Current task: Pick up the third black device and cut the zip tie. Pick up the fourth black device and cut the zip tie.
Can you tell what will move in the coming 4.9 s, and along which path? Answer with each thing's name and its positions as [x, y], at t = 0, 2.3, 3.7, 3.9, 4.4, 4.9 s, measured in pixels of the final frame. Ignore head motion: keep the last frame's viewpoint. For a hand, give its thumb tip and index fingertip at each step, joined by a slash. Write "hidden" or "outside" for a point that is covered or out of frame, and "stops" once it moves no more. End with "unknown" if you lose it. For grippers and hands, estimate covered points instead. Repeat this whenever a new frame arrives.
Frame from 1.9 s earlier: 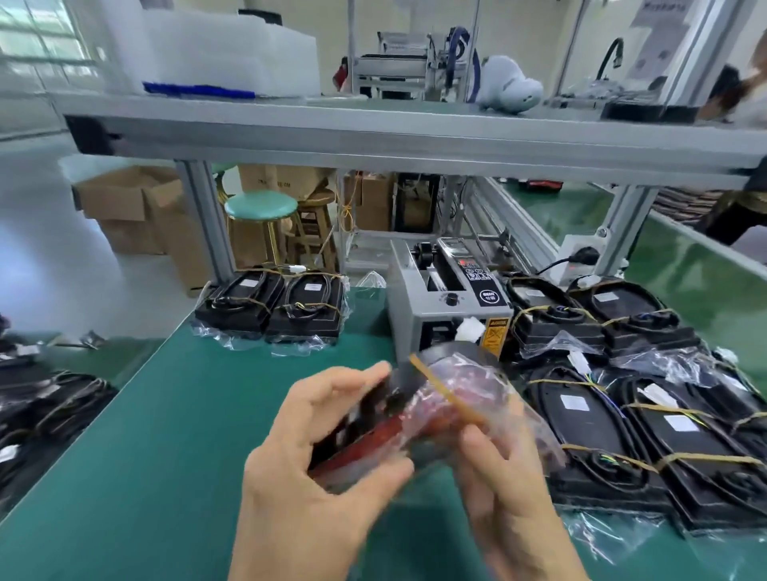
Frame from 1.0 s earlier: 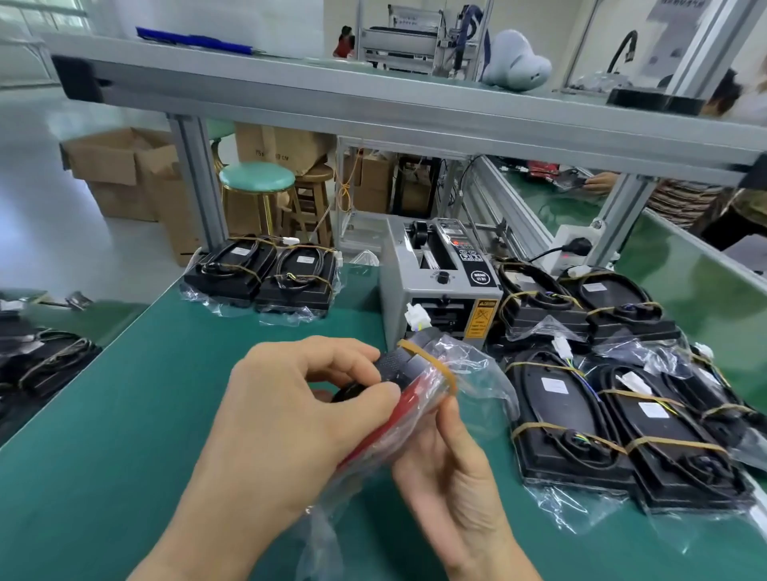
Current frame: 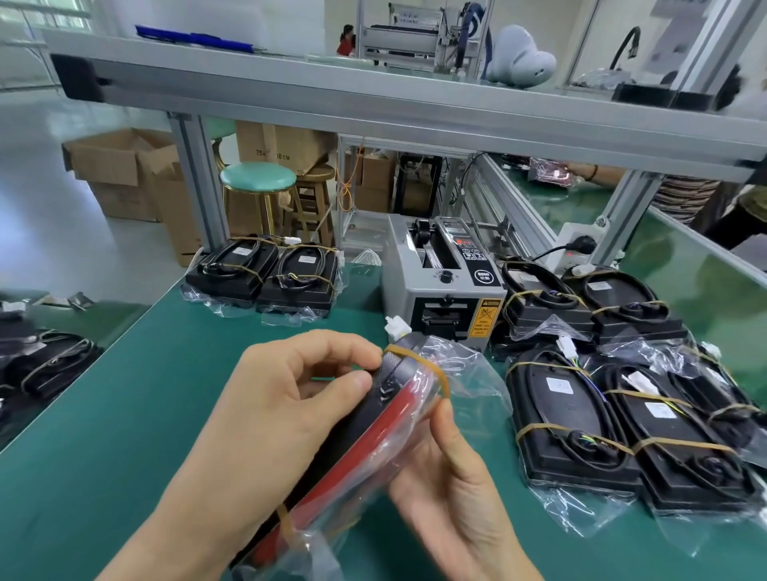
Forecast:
black and red device in plastic bag with rubber bands: [350, 449] [177, 345] stops
black and red device in plastic bag with rubber bands: [570, 419] [570, 419] [385, 430] [384, 428] [365, 409] [379, 416]
left hand: [376, 384]/[391, 373] [443, 401]/[423, 363] [432, 482]/[432, 413] [384, 425]/[356, 311] [366, 401]/[351, 329] [393, 426]/[392, 349]
right hand: [419, 403]/[375, 368] [618, 422]/[618, 396] [393, 428]/[390, 363] [396, 419]/[384, 353] [401, 397]/[403, 367] [412, 375]/[404, 382]

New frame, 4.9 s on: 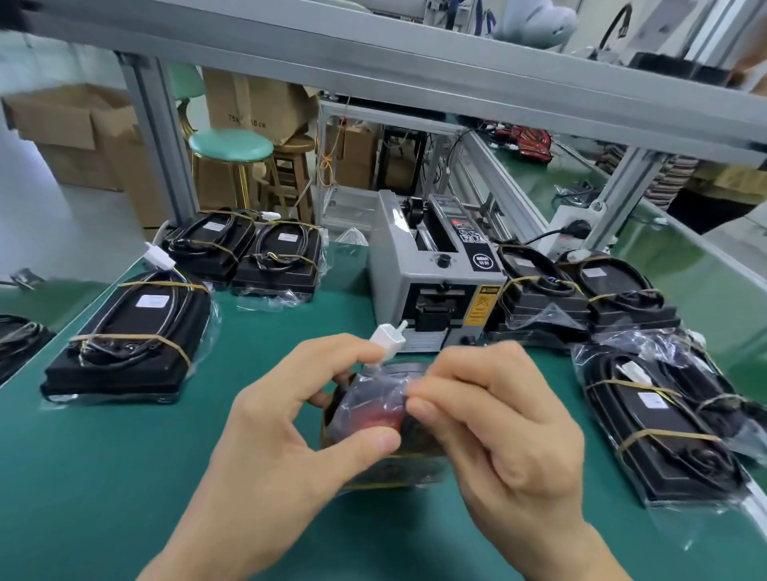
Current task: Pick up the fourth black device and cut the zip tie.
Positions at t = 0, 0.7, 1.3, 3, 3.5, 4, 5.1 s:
black and red device in plastic bag with rubber bands: [381, 425] [393, 403] [388, 401] hidden [324, 392] [338, 397] [344, 405]
left hand: [399, 439]/[396, 349] [412, 416]/[396, 337] [404, 420]/[377, 335] unknown
right hand: [421, 379]/[408, 385] [424, 432]/[405, 413] [423, 328]/[422, 348] [445, 303]/[439, 303] [443, 307]/[462, 315] [366, 339]/[370, 365] [363, 352]/[364, 371]

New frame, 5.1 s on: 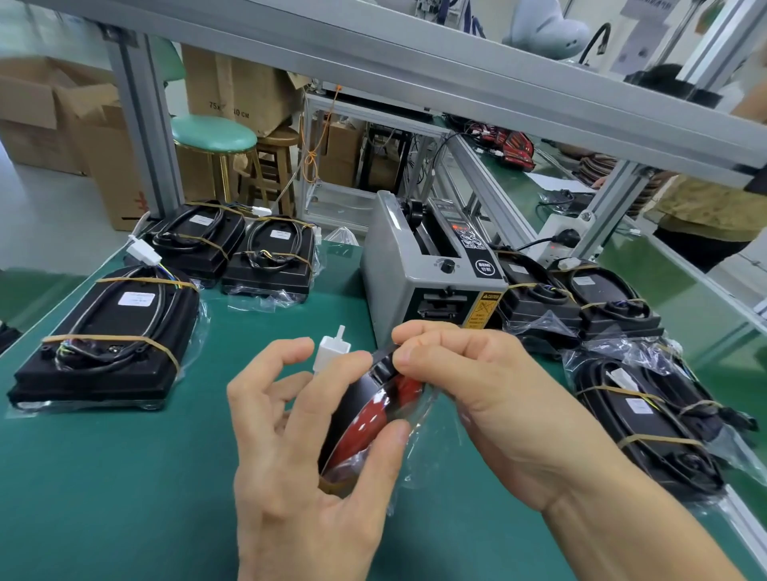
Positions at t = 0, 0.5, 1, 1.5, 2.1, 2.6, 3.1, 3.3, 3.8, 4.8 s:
black and red device in plastic bag with rubber bands: [369, 419] [362, 418] [355, 414] [360, 409] [428, 408] [388, 431] [384, 431] [383, 429] [383, 431] [396, 422]
left hand: [414, 428]/[387, 357] [408, 418]/[397, 374] [404, 418]/[385, 364] [391, 418]/[373, 358] [391, 472]/[366, 351] [376, 451]/[360, 379] [386, 476]/[369, 377] [386, 465]/[364, 375] [367, 455]/[355, 402] [379, 461]/[361, 394]
right hand: [390, 364]/[392, 384] [376, 373]/[389, 396] [362, 341]/[376, 347] [367, 338]/[369, 338] [367, 430]/[386, 375] [394, 449]/[393, 388] [389, 415]/[390, 430] [391, 416]/[390, 399] [397, 413]/[390, 437] [442, 305]/[450, 313]

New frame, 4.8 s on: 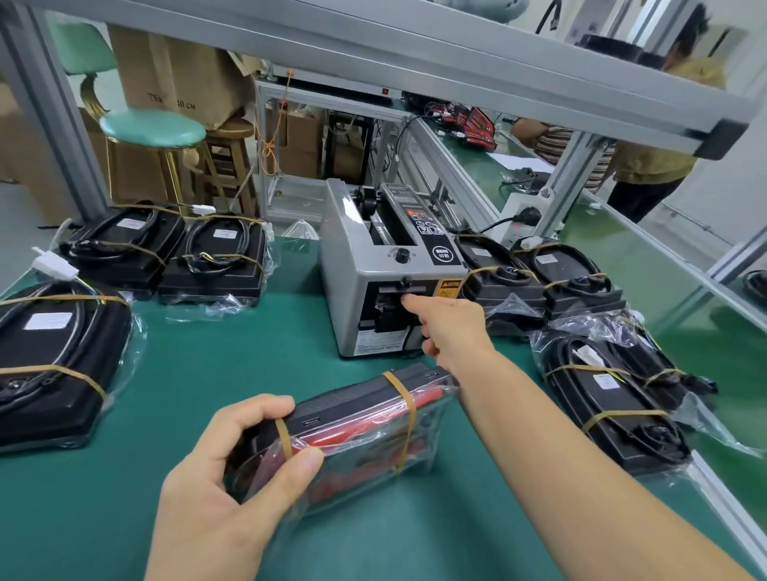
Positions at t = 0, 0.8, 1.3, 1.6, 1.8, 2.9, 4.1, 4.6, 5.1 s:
black and red device in plastic bag with rubber bands: [345, 437] [335, 458] [323, 470] [324, 467] [324, 468] [349, 464] [289, 472] [287, 469] [275, 465]
left hand: [325, 487]/[306, 409] [352, 487]/[320, 449] [365, 494]/[314, 465] [364, 490]/[310, 469] [364, 494]/[314, 475] [372, 493]/[364, 479] [306, 512]/[289, 443] [364, 448]/[373, 409] [359, 450]/[384, 425]
right hand: [400, 297]/[409, 305] [350, 436]/[348, 452] [345, 465]/[337, 474] [345, 462]/[338, 474] [347, 459]/[341, 472] [388, 440]/[392, 407] [368, 461]/[371, 423] [390, 420]/[385, 431] [408, 299]/[402, 306]

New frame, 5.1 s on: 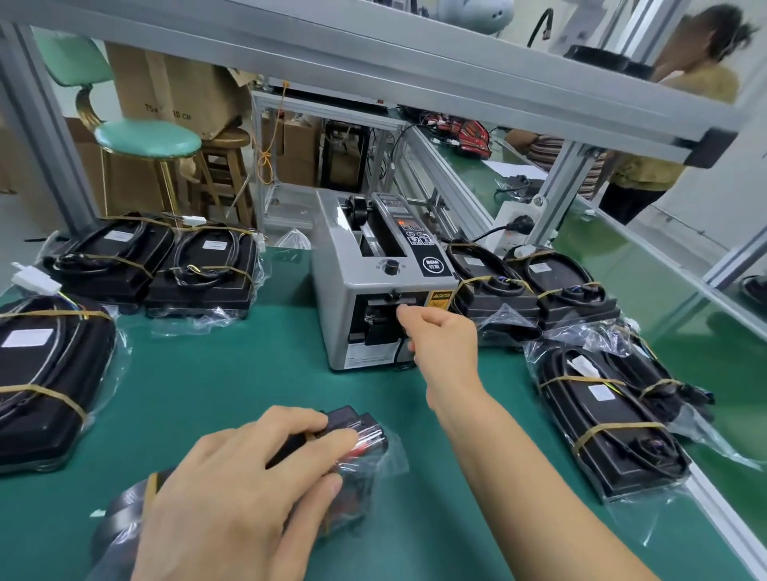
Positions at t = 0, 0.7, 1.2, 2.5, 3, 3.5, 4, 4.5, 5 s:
black and red device in plastic bag with rubber bands: [252, 491] [236, 502] [237, 526] [231, 540] [237, 526] [301, 476] [296, 444] [283, 424] [286, 425]
left hand: [339, 474]/[368, 446] [336, 490]/[363, 462] [351, 508]/[338, 495] [342, 495]/[354, 456] [342, 492]/[354, 416] [307, 523]/[284, 421] [326, 451]/[301, 391] [282, 444]/[265, 377] [305, 453]/[285, 391]
right hand: [397, 311]/[392, 318] [407, 310]/[424, 319] [373, 436]/[370, 428] [381, 437]/[391, 413] [379, 440]/[385, 409] [308, 537]/[318, 373] [353, 444]/[350, 445] [335, 489]/[317, 460] [399, 312]/[401, 318]

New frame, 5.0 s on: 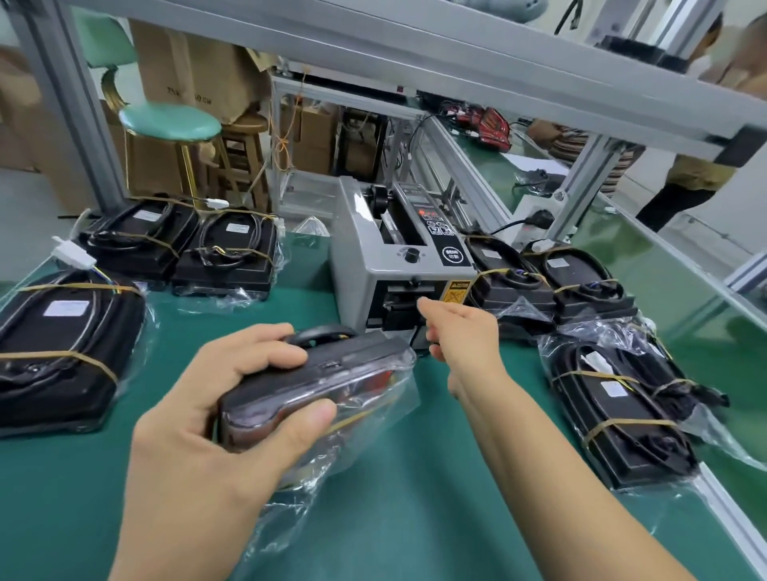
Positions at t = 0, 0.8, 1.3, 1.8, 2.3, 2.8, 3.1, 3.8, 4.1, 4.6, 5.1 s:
black and red device in plastic bag with rubber bands: [318, 395] [347, 368] [353, 374] [351, 378] [359, 381] [362, 381] [363, 382] [359, 382] [352, 379] [334, 397] [337, 400]
left hand: [335, 422]/[317, 365] [369, 382]/[346, 345] [367, 381]/[344, 345] [377, 383]/[341, 345] [379, 384]/[361, 351] [382, 385]/[364, 349] [387, 385]/[380, 353] [383, 385]/[389, 368] [366, 387]/[370, 336] [248, 428]/[237, 369] [320, 403]/[323, 422]
right hand: [418, 300]/[419, 306] [412, 298]/[416, 300] [380, 345]/[372, 343] [375, 356]/[381, 366] [367, 358]/[372, 367] [385, 356]/[384, 367] [380, 359]/[377, 371] [363, 352]/[384, 327] [371, 335]/[379, 314] [368, 435]/[361, 350] [361, 439]/[365, 358]

